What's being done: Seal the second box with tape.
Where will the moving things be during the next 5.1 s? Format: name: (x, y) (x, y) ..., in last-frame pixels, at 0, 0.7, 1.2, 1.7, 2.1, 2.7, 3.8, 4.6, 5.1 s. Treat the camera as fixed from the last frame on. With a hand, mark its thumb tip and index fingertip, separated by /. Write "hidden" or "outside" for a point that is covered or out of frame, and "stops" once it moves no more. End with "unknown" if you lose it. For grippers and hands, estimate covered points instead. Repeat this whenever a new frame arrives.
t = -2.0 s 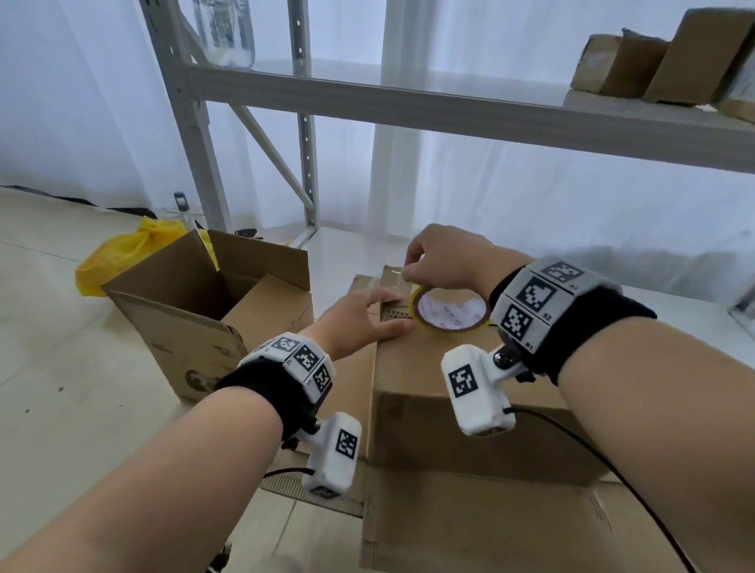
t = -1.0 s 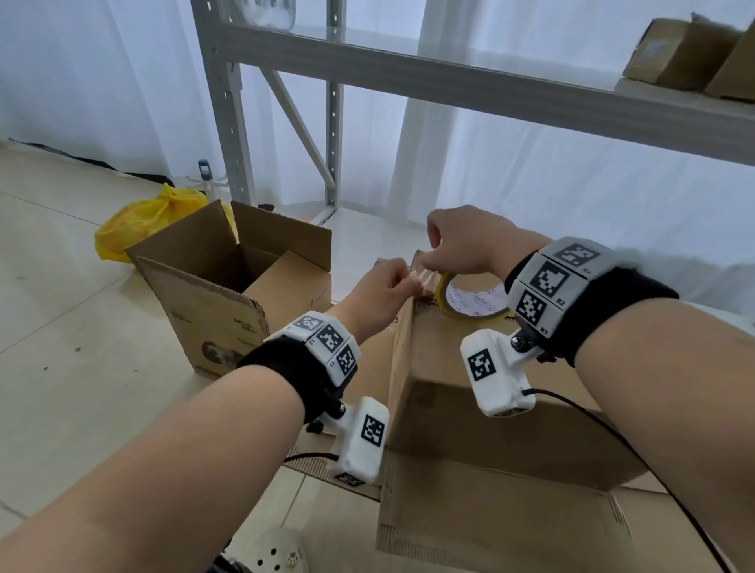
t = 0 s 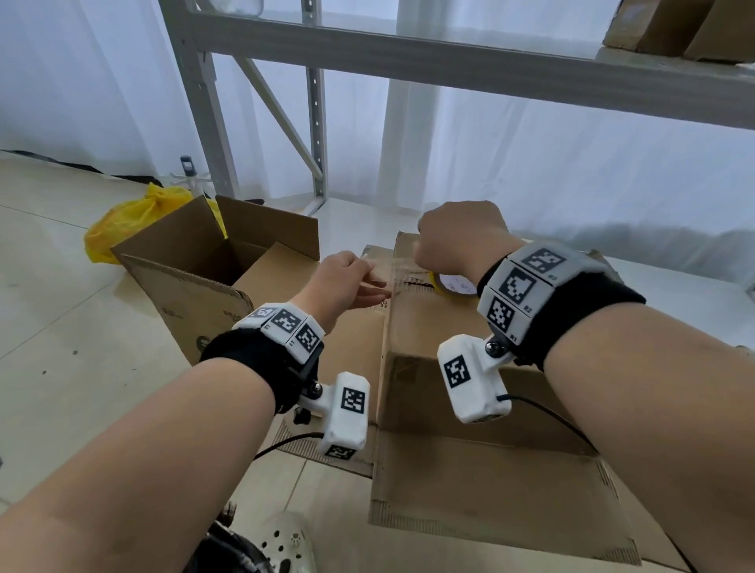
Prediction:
yellowish roll of clear tape: (455, 281) (442, 280) (447, 281) (452, 279) (461, 270) (461, 261) (508, 269) (535, 274) (521, 267)
left hand: (370, 262)/(373, 271) (371, 279)/(371, 300) (389, 281)/(378, 288) (394, 247)/(401, 275) (413, 284)/(415, 255) (438, 303)/(434, 251) (461, 306)/(421, 253) (477, 297)/(434, 250) (477, 298)/(444, 247)
right hand: (425, 234)/(438, 250) (400, 262)/(424, 251) (403, 263)/(424, 250) (410, 237)/(414, 233) (422, 220)/(415, 218) (421, 225)/(459, 227) (467, 224)/(486, 227) (492, 246)/(513, 236) (484, 224)/(499, 216)

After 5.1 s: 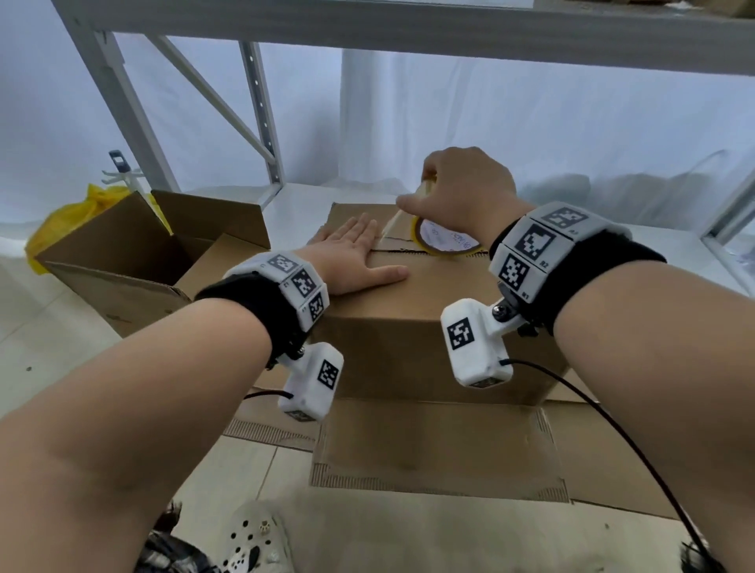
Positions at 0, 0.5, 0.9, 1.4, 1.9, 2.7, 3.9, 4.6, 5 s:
yellowish roll of clear tape: (447, 234) (480, 244) (467, 244) (476, 219) (479, 232) (496, 241) (483, 238) (511, 250) (511, 246)
left hand: (406, 270)/(376, 222) (408, 270)/(376, 223) (447, 282)/(413, 230) (412, 272)/(373, 225) (404, 272)/(384, 226) (464, 290)/(424, 235) (415, 274)/(380, 229) (441, 276)/(408, 233) (457, 281)/(421, 233)
right hand: (403, 193)/(422, 183) (442, 214)/(454, 209) (433, 203)/(445, 206) (454, 179)/(495, 197) (452, 192)/(491, 196) (455, 215)/(487, 210) (450, 198)/(487, 203) (465, 209)/(490, 214) (474, 208)/(494, 204)

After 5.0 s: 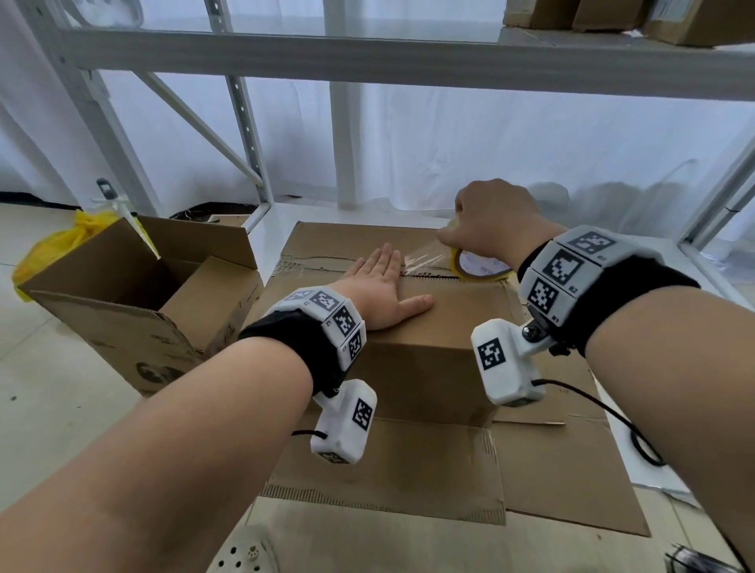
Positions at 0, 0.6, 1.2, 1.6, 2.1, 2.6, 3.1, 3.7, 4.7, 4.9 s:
yellowish roll of clear tape: (481, 262) (490, 267) (488, 271) (488, 265) (506, 266) (495, 264) (472, 256) (498, 269) (504, 283) (500, 282)
left hand: (431, 297)/(397, 252) (404, 293)/(358, 248) (376, 284)/(319, 245) (436, 299)/(398, 254) (439, 300)/(401, 254) (461, 300)/(425, 254) (417, 297)/(383, 247) (397, 289)/(358, 245) (440, 295)/(406, 248) (423, 289)/(385, 243)
right hand: (444, 228)/(464, 223) (452, 232)/(467, 225) (450, 231)/(468, 228) (447, 215)/(468, 225) (463, 229)/(484, 228) (460, 228)/(466, 227) (428, 229)/(456, 229) (439, 245)/(469, 242) (445, 233)/(493, 252) (447, 237)/(490, 248)

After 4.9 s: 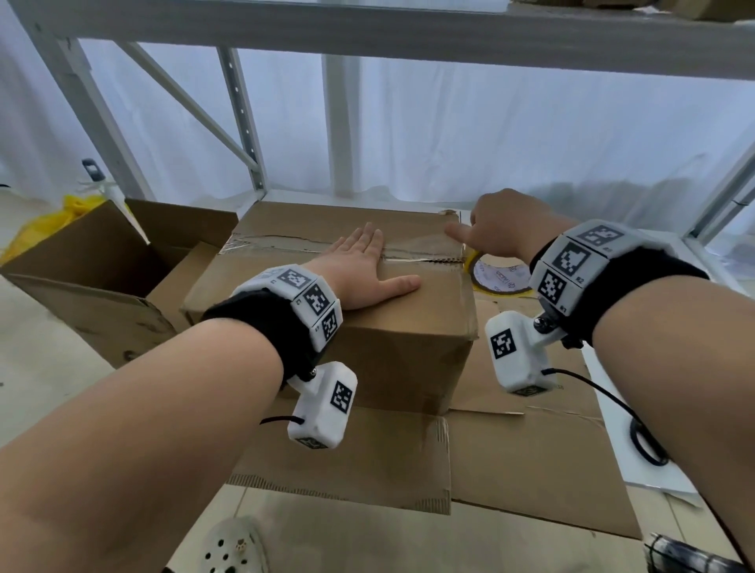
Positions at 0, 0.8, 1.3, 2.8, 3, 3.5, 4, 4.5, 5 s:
yellowish roll of clear tape: (500, 272) (509, 270) (515, 286) (514, 306) (511, 327) (496, 322) (496, 322) (444, 346) (454, 370)
plain cardboard box with taped seam: (344, 324) (344, 324) (344, 324) (344, 324) (378, 305) (354, 306) (401, 280) (400, 272) (400, 272)
left hand: (418, 279)/(380, 231) (450, 278)/(413, 232) (449, 279)/(415, 233) (482, 300)/(439, 245) (468, 304)/(460, 249) (452, 327)/(397, 263) (416, 300)/(402, 244) (434, 278)/(435, 255) (434, 288)/(434, 252)
right hand: (445, 224)/(490, 236) (457, 228)/(482, 239) (457, 242)/(499, 261) (471, 249)/(491, 252) (487, 261)/(504, 245) (456, 238)/(467, 230) (477, 278)/(482, 258) (445, 297)/(444, 311) (433, 320)/(446, 333)

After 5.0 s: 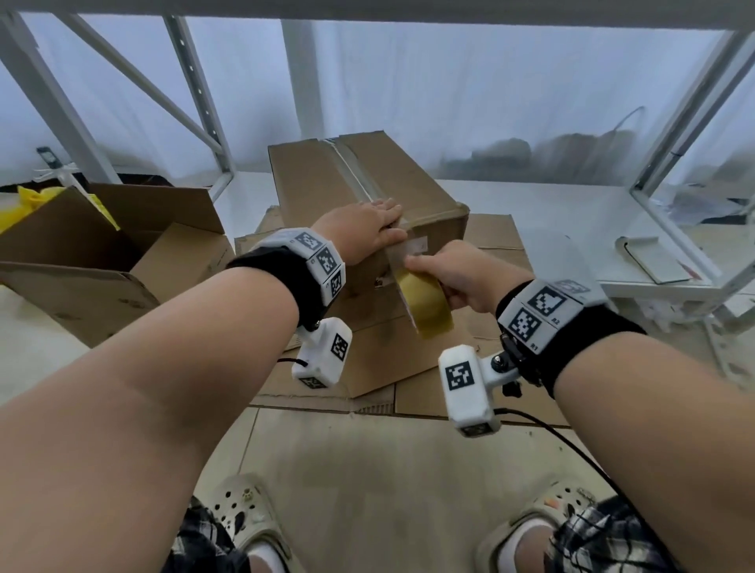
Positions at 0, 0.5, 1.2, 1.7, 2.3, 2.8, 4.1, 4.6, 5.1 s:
yellowish roll of clear tape: (425, 301) (416, 300) (411, 299) (406, 296) (391, 289) stops
left hand: (402, 232)/(400, 202) (403, 239)/(400, 195) (412, 243)/(389, 205) (404, 240)/(399, 193) (352, 225)/(330, 186) (356, 221)/(321, 186) (358, 245)/(357, 266) (449, 220)/(444, 233) (527, 296)/(522, 298)
right hand: (403, 259)/(416, 272) (399, 268)/(407, 280) (396, 276)/(401, 285) (396, 263)/(402, 285) (419, 216)/(426, 198) (385, 213)/(417, 194) (379, 236)/(376, 192) (513, 261)/(500, 234) (600, 327)/(602, 332)

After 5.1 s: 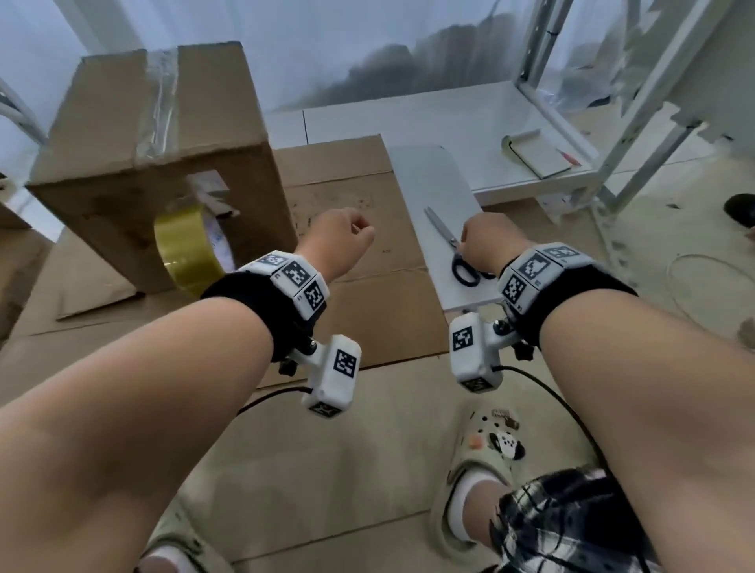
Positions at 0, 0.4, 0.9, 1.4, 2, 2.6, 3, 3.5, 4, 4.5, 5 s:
yellowish roll of clear tape: (193, 248) (193, 248) (193, 248) (193, 248) (175, 255) (173, 256) (176, 257) (182, 272) stops
black-handled scissors: (455, 248) (448, 244) (303, 131) (205, 139) (203, 190) (245, 202) (231, 201) (239, 211) (230, 210) (233, 209) (224, 210)
left hand: (372, 226)/(373, 229) (373, 227)/(374, 231) (237, 173)/(225, 136) (113, 190)/(56, 148) (158, 206)/(143, 188) (162, 216)/(153, 197) (162, 217)/(160, 198) (162, 224)/(158, 205) (166, 234)/(158, 206) (167, 229)/(168, 230) (162, 225)/(162, 233)
right hand: (459, 241)/(466, 246) (455, 258)/(459, 242) (300, 175)/(321, 151) (184, 187)/(234, 142) (194, 220)/(210, 196) (226, 222)/(254, 211) (224, 220)/(241, 214) (239, 231)/(251, 224) (226, 226)/(238, 220) (235, 225)/(240, 219) (223, 226)/(228, 219)

